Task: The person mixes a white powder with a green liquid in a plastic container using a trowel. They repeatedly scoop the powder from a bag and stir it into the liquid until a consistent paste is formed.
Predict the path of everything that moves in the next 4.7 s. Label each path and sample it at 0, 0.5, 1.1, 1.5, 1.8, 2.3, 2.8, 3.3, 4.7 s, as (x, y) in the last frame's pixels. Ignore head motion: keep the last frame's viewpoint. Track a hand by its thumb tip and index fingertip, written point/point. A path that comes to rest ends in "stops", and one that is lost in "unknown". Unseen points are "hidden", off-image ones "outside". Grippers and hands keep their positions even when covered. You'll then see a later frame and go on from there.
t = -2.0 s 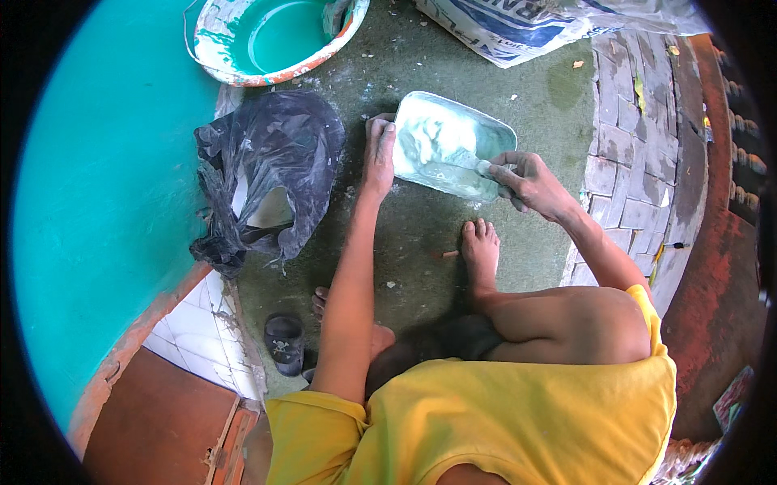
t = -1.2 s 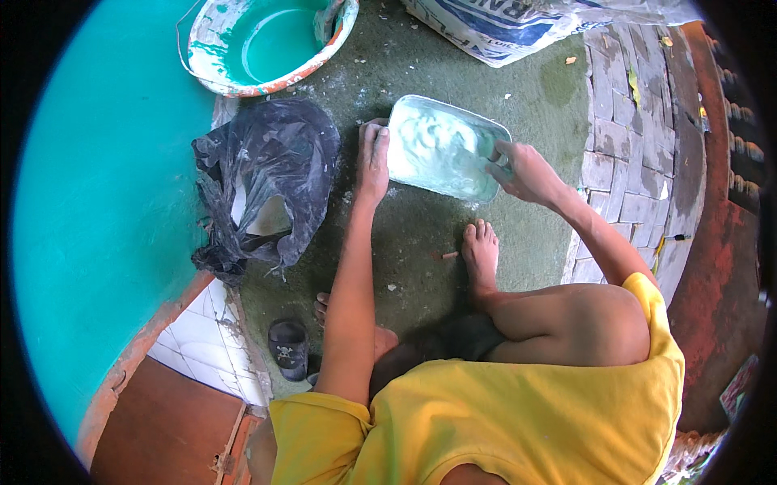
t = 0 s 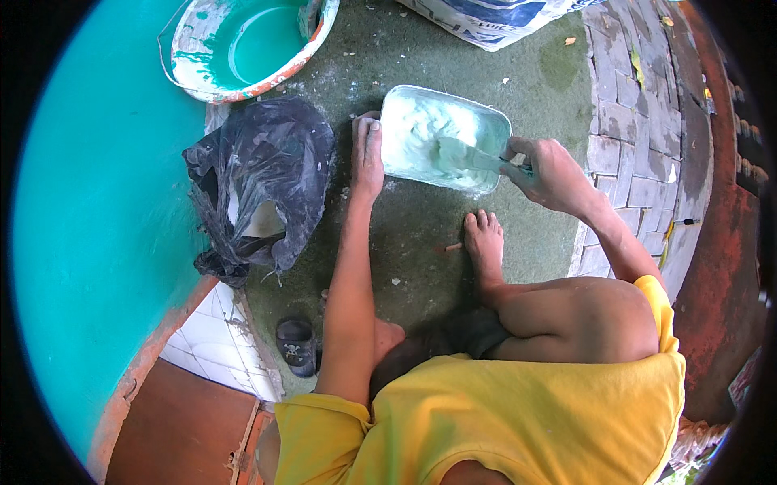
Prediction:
small paste-covered trowel: (481, 159) (444, 151) (470, 159) (440, 152) (462, 150) (440, 146) (480, 149) (462, 109) (471, 170)
right hand: (506, 170)/(511, 161) (460, 157)/(463, 153) (493, 168)/(494, 159) (451, 161)/(454, 152) (479, 157)/(480, 146) (453, 148)/(457, 140) (510, 158)/(506, 147) (482, 113)/(457, 107) (484, 174)/(485, 178)

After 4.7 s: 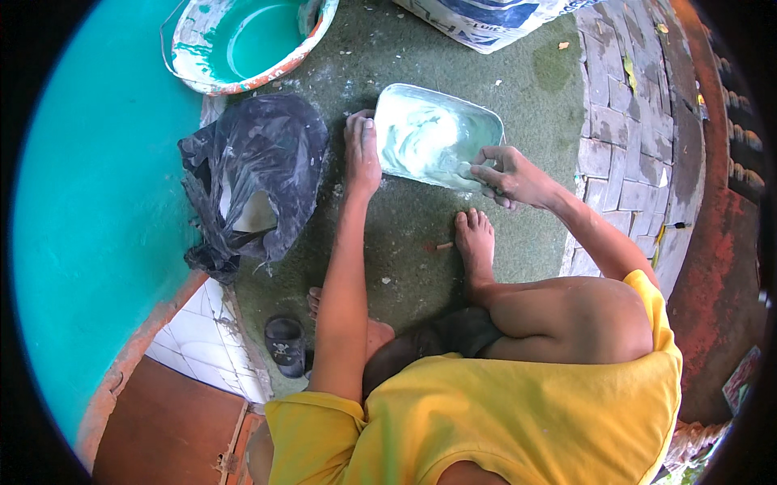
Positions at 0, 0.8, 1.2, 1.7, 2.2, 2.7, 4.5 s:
small paste-covered trowel: (463, 169) (459, 137) (497, 159) (479, 160) (445, 145) (471, 146) (508, 167)
right hand: (476, 173)/(477, 177) (461, 140)/(467, 136) (510, 164)/(512, 154) (502, 172)/(499, 159) (472, 156)/(459, 140) (514, 157)/(497, 149) (521, 179)/(521, 175)

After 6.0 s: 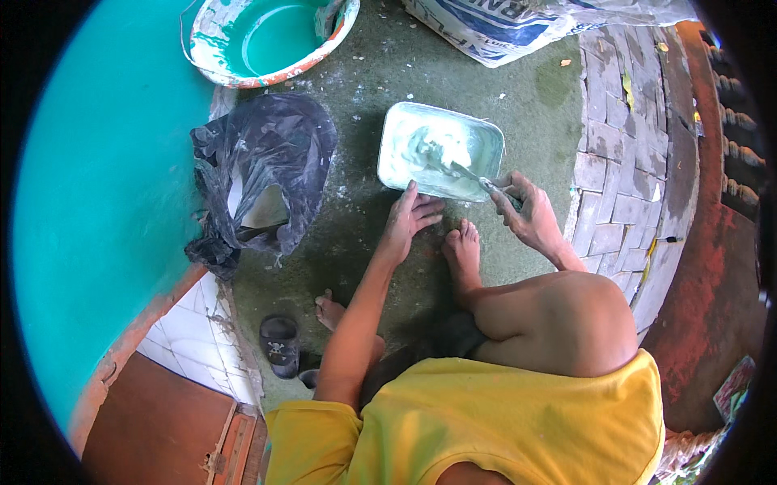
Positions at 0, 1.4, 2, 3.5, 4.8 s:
rectangular plastic mixing container: (439, 152) (434, 131) (437, 130) (431, 133) (441, 145)
small paste-covered trowel: (476, 179) (487, 187) (469, 154) (502, 149) (483, 132)
left hand: (412, 188)/(429, 195) (410, 182)/(438, 170) (419, 181)/(445, 165) (402, 185)/(358, 133) (434, 194)/(380, 137)
right hand: (497, 195)/(498, 187) (520, 226)/(507, 203) (500, 179)/(487, 187) (536, 163)/(529, 151) (519, 160)/(502, 133)

